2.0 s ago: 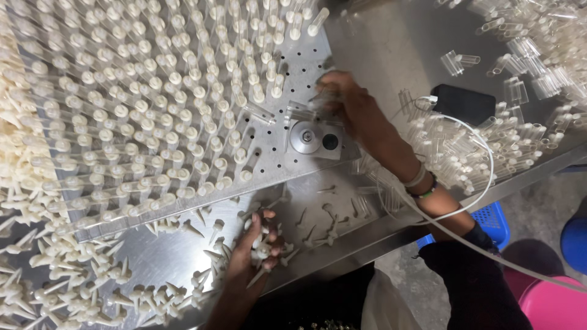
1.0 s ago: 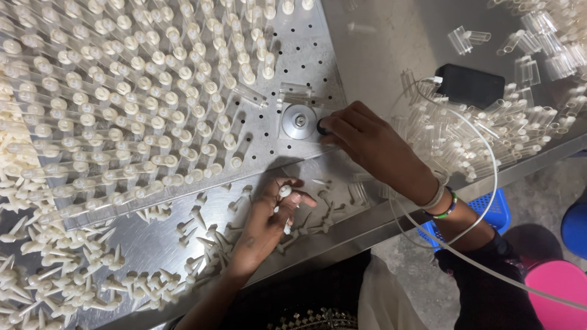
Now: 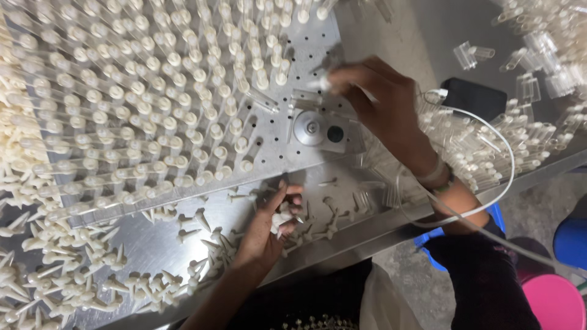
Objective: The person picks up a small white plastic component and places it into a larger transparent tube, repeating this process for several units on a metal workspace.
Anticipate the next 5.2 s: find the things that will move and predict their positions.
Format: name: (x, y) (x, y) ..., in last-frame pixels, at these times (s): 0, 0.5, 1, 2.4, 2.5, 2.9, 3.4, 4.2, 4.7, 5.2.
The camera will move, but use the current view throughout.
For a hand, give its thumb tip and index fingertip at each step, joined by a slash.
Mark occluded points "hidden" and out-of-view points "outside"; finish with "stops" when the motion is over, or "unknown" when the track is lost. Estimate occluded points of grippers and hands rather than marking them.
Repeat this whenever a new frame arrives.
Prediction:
handful of white plastic spikes: (285, 218) (296, 211) (295, 206) (297, 197) (291, 206) (290, 204) (287, 203) (293, 200) (293, 208) (245, 219)
clear plastic tube: (332, 81) (298, 29) stops
clear plastic tube: (306, 95) (306, 95) (312, 90) (314, 174) (327, 118) (313, 26) (319, 24) stops
clear plastic tube: hidden hidden hidden hidden hidden hidden (308, 105) (342, 131) (308, 177) (350, 51)
left hand: (283, 181)/(304, 186) (299, 196)/(314, 200) (281, 187)/(304, 190) (286, 206)/(288, 176) (295, 195)/(299, 181) (298, 192)/(307, 179) (279, 175)/(302, 171) (296, 183)/(301, 183) (291, 183)/(305, 195) (259, 208)/(265, 206)
right hand: (336, 86)/(333, 80) (316, 35)/(295, 27) (312, 96)/(309, 87) (318, 175)/(315, 168) (337, 119)/(336, 119) (330, 26)/(314, 18) (348, 75)/(339, 63) (345, 143)/(340, 127) (322, 178)/(311, 172) (356, 50)/(353, 48)

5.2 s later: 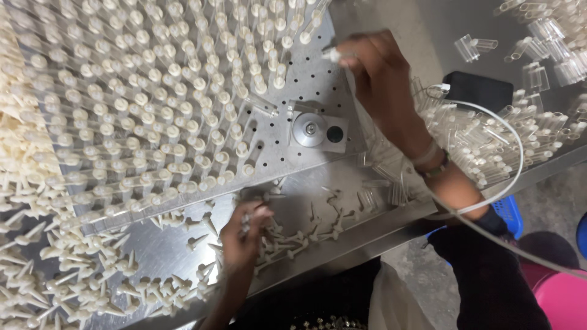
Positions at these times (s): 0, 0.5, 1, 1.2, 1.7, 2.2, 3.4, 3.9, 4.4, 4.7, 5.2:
handful of white plastic spikes: (247, 223) (215, 226) (263, 212) (258, 220) (270, 233) (272, 232) (288, 231) (289, 224) (286, 219) (284, 208) (293, 206)
clear plastic tube: (341, 53) (329, 25) stops
bunch of clear plastic tubes: hidden hidden (382, 122) (370, 107) (326, 69) (309, 104) stops
clear plastic tube: hidden hidden hidden hidden hidden (339, 125) (320, 111) (292, 53) (286, 54) stops
clear plastic tube: hidden hidden hidden hidden hidden hidden hidden hidden (358, 84) (333, 134) (310, 180)
left hand: (260, 212)/(267, 209) (243, 236)/(217, 208) (281, 227)/(270, 214) (271, 220)/(268, 216) (269, 217)/(275, 205) (267, 202)/(287, 199) (289, 197)/(302, 198) (287, 207)/(296, 201) (293, 205)/(301, 195) (295, 204)/(299, 186) (296, 232)/(304, 207)
right hand: (348, 52)/(344, 50) (348, 57)/(354, 26) (368, 145)/(367, 110) (367, 120)/(369, 97) (324, 112)/(321, 78) (346, 136)/(341, 125) (332, 113)/(326, 111) (305, 61)/(300, 49) (352, 92)/(348, 74) (338, 145)/(334, 134) (327, 178)/(318, 172)

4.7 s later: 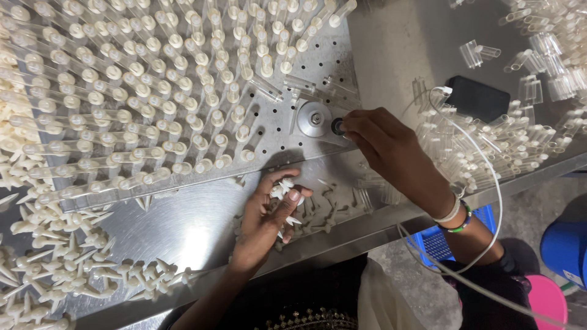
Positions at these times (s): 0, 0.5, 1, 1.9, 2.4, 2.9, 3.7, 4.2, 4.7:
clear plastic tube: (343, 126) (315, 171) (311, 173) (334, 36) stops
clear plastic tube: hidden hidden hidden (345, 88) (347, 128) (312, 177) (352, 35) stops
clear plastic tube: hidden hidden hidden hidden hidden hidden hidden (420, 91) (350, 129)
left hand: (297, 194)/(300, 177) (295, 223)/(306, 198) (294, 205)/(301, 182) (300, 187)/(311, 183) (308, 193)/(315, 181) (300, 186)/(303, 193) (316, 214)/(309, 193) (296, 201)/(291, 198) (302, 198)/(303, 195)
right hand: (347, 138)/(346, 126) (332, 171)/(324, 163) (324, 175)/(317, 165) (347, 93)/(342, 78) (349, 138)/(349, 127) (332, 185)/(318, 181) (351, 33)/(349, 31) (422, 91)/(427, 78) (351, 142)/(354, 130)

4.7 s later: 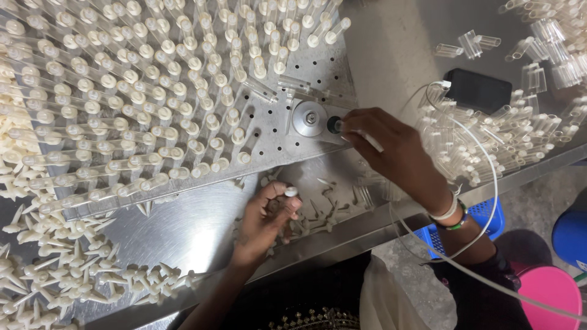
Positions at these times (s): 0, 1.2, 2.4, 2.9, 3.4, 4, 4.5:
handful of white plastic spikes: (289, 203) (287, 213) (296, 212) (293, 214) (293, 217) (289, 202) (285, 196)
clear plastic tube: (343, 126) (334, 73) hidden hidden hidden hidden hidden
clear plastic tube: hidden hidden (351, 127) (339, 142) (305, 185) (332, 73) hidden
clear plastic tube: (448, 50) (448, 50) (448, 50) (448, 50) (448, 50) (448, 50) (414, 76)
left hand: (299, 197)/(300, 193) (296, 195)/(302, 195) (305, 210)/(311, 198) (287, 190)/(304, 192) (299, 199)/(313, 194) (304, 208)/(303, 195) (293, 197)/(300, 191)
right hand: (345, 139)/(347, 127) (334, 75)/(333, 69) (352, 133)/(353, 122) (346, 145)/(343, 132) (322, 184)/(310, 184) (338, 77)/(332, 68) (445, 36)/(435, 21)

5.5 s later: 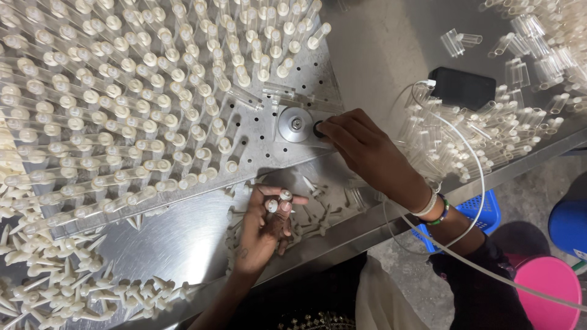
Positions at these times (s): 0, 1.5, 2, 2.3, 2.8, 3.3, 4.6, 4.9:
handful of white plastic spikes: (275, 204) (244, 203) (263, 207) (259, 200) (255, 198) (265, 199) (269, 193) (278, 199)
clear plastic tube: (325, 129) (328, 94) (324, 51) hidden hidden hidden hidden hidden
clear plastic tube: hidden hidden hidden hidden (348, 85) (366, 86) (306, 175) (305, 173)
left hand: (285, 198)/(281, 193) (262, 213)/(252, 193) (288, 229)/(293, 203) (271, 206)/(261, 186) (273, 199)/(269, 191) (283, 198)/(277, 192) (295, 189)/(294, 176) (284, 197)/(294, 173)
right hand: (329, 146)/(320, 126) (334, 103)/(327, 100) (330, 59)/(321, 45) (332, 59)/(340, 30) (354, 96)/(353, 78) (374, 104)/(366, 63) (311, 183)/(310, 167) (314, 170)/(308, 164)

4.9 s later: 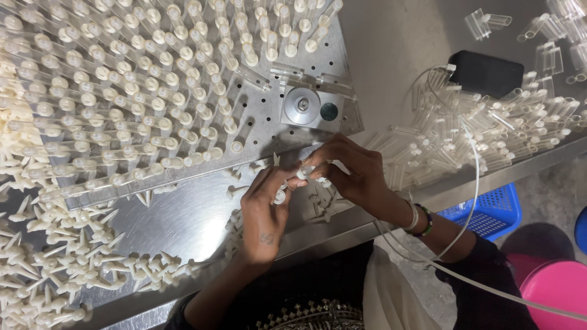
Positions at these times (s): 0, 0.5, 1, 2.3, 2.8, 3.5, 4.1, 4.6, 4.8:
handful of white plastic spikes: (281, 193) (211, 216) (250, 179) (266, 201) (271, 203) (259, 212) (266, 213) (271, 197) (268, 197)
clear plastic tube: (310, 170) (341, 62) (334, 36) (334, 36) hidden hidden hidden hidden hidden
clear plastic tube: hidden hidden hidden hidden hidden (321, 81) (342, 125) (330, 127) (292, 183)
left hand: (287, 191)/(298, 168) (222, 222)/(225, 200) (271, 200)/(267, 175) (281, 201)/(279, 189) (284, 208)/(290, 191) (248, 177)/(269, 177) (267, 186)/(281, 181) (286, 194)/(286, 189) (284, 191)/(285, 183)
right hand: (318, 166)/(312, 159) (350, 60)/(347, 58) (367, 90)/(377, 53) (369, 137)/(385, 127) (322, 86)/(332, 53) (319, 80)/(322, 70) (339, 132)/(336, 123) (330, 136)/(327, 125) (301, 184)/(295, 172)

